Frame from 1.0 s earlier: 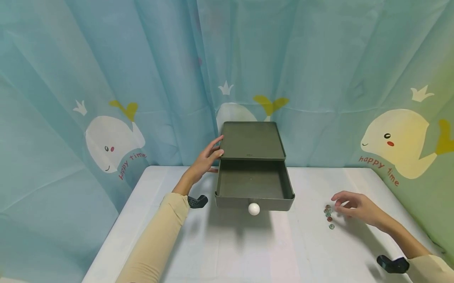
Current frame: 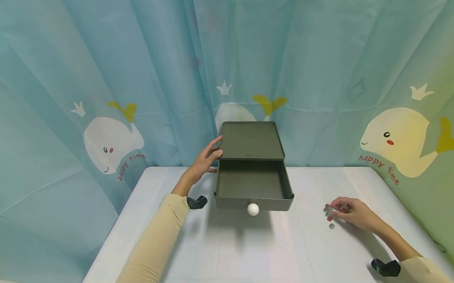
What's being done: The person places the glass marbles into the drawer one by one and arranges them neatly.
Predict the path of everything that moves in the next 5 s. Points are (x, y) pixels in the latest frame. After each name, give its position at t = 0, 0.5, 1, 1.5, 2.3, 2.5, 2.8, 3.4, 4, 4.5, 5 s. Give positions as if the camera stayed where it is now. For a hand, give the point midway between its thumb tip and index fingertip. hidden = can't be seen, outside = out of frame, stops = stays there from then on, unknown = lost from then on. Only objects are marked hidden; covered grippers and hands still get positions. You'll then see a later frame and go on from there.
clear greenish glass marble: (331, 211) (330, 211) (330, 210) (331, 211) (331, 211) (331, 210) (333, 205) (332, 183) (332, 174) (332, 171) (329, 169)
right hand: (332, 213) (333, 213) (332, 214) (332, 214) (332, 213) (333, 213) (334, 208) (333, 186) (334, 178) (334, 176) (332, 173)

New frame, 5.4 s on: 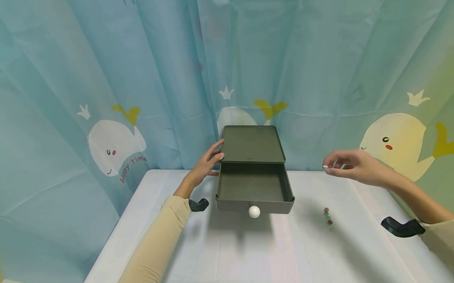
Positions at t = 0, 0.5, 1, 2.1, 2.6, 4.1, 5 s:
clear greenish glass marble: (326, 167) (306, 162) (277, 161) (232, 172) (229, 175) (225, 197) (225, 197)
right hand: (328, 172) (309, 165) (280, 165) (234, 175) (231, 178) (227, 177) (239, 175)

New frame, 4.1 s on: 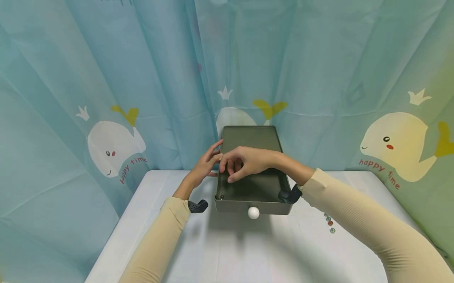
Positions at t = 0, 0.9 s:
right hand: (226, 178) (238, 176)

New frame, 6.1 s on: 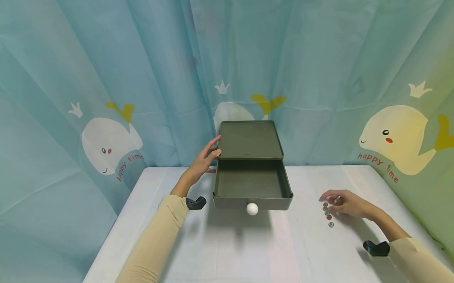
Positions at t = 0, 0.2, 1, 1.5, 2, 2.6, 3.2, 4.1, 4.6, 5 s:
red-swirled glass marble: (326, 204) (326, 204) (326, 205) (326, 204) (326, 204) (328, 192) (328, 169) (326, 156) (316, 153) (299, 150)
right hand: (326, 206) (326, 207) (327, 207) (326, 207) (326, 208) (328, 196) (328, 174) (328, 161) (318, 158) (301, 156)

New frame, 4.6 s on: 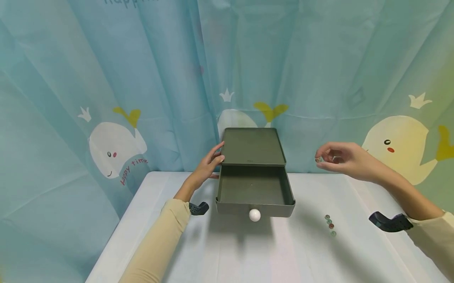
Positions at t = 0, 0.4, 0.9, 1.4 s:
red-swirled glass marble: (319, 160) (302, 156) (273, 159) (249, 164)
right hand: (320, 165) (304, 162) (274, 164) (250, 168)

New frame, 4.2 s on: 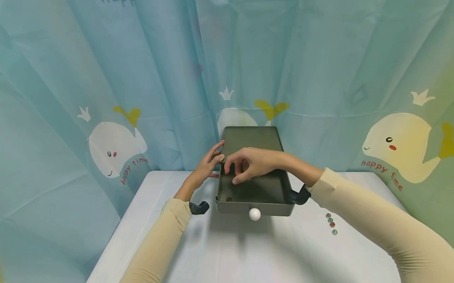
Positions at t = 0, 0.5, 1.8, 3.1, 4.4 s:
right hand: (231, 180) (237, 177) (276, 177) (324, 199) (335, 231)

